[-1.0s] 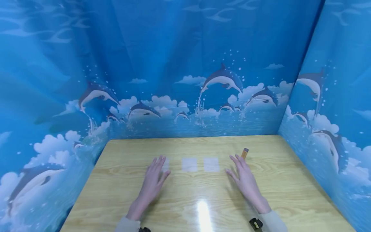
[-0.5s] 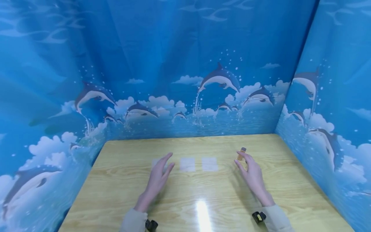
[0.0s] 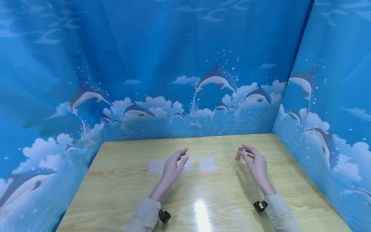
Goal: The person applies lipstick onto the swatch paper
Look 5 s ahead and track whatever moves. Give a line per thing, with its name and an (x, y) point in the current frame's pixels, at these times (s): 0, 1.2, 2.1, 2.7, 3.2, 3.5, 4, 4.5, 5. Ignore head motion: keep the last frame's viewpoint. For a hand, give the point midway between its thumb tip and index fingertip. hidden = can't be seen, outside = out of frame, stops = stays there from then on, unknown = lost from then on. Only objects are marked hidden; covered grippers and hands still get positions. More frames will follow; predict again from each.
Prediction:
rose-gold lipstick tube with red lipstick: (238, 157) (238, 157) (238, 157) (237, 155) (236, 154) (236, 154) (232, 152) (227, 154) (217, 156)
rose-gold lipstick cap: (240, 150) (240, 151) (240, 151) (240, 152) (239, 151) (239, 150) (237, 149) (233, 151) (225, 155)
left hand: (187, 153) (223, 150) (235, 155) (237, 156) (236, 155) (236, 155) (232, 154) (226, 155) (218, 158)
right hand: (242, 149) (240, 147) (239, 148) (239, 148) (239, 147) (239, 147) (239, 147) (234, 150) (227, 154)

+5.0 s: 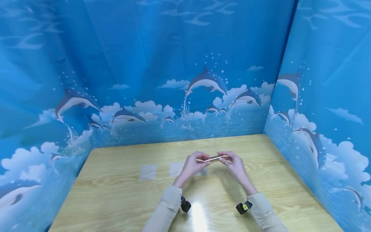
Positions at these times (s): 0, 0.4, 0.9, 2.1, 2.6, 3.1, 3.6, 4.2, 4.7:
rose-gold lipstick tube with red lipstick: (209, 159) (201, 162) (194, 165) (182, 174) (180, 177) (179, 178) (178, 178) (174, 175) (175, 175)
rose-gold lipstick cap: (217, 157) (211, 160) (204, 164) (193, 172) (191, 174) (191, 176) (190, 176) (198, 171) (198, 171)
left hand: (210, 161) (204, 162) (196, 166) (184, 175) (184, 177) (183, 178) (183, 178) (175, 176) (176, 176)
right hand: (218, 156) (212, 160) (204, 165) (192, 173) (190, 175) (186, 178) (186, 177) (195, 172) (195, 172)

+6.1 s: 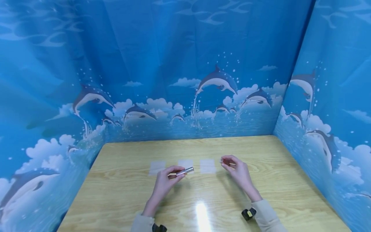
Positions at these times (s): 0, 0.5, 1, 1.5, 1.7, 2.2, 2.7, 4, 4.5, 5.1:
rose-gold lipstick tube with red lipstick: (184, 171) (184, 172) (183, 172) (184, 172) (183, 172) (183, 171) (183, 172) (186, 170) (189, 168) (192, 168)
rose-gold lipstick cap: (224, 161) (235, 158) (237, 157) (236, 158) (236, 160) (236, 160) (237, 162) hidden (236, 162) (236, 162)
right hand: (221, 162) (233, 158) (235, 157) (235, 159) (235, 161) (234, 161) (238, 159) (217, 157) (199, 163) (194, 165)

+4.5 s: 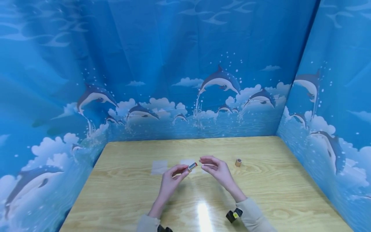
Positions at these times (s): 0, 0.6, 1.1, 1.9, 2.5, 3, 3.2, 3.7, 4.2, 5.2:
left hand: (188, 170) (192, 171) (196, 173) (197, 174) (196, 174) (196, 172) (196, 173) (196, 171) stops
right hand: (201, 163) (196, 164) (193, 166) (193, 167) (192, 167) (193, 165) (193, 165) (194, 164) stops

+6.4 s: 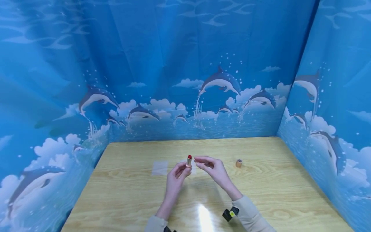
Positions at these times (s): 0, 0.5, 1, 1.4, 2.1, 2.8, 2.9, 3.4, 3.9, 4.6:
rose-gold lipstick tube with red lipstick: (189, 162) (176, 160) (163, 159) (156, 160) (151, 163) (150, 161) (150, 160) (153, 159) (155, 159) (159, 162)
left hand: (189, 166) (177, 162) (162, 162) (155, 161) (149, 161) (149, 158) (149, 157) (152, 156) (156, 156) (161, 159)
right hand: (196, 161) (192, 161) (182, 166) (173, 170) (166, 179) (165, 182) (165, 182) unknown

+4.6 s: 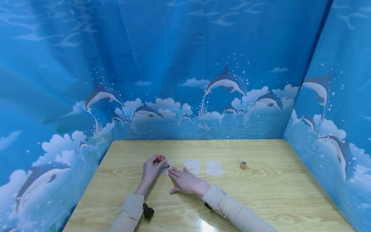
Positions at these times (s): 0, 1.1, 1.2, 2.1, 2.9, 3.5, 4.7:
rose-gold lipstick tube with red lipstick: (162, 161) (164, 162) (164, 162) (161, 162) (158, 162) (156, 162) (154, 162)
left hand: (165, 159) (166, 161) (166, 160) (163, 161) (161, 161) (159, 161) (157, 161)

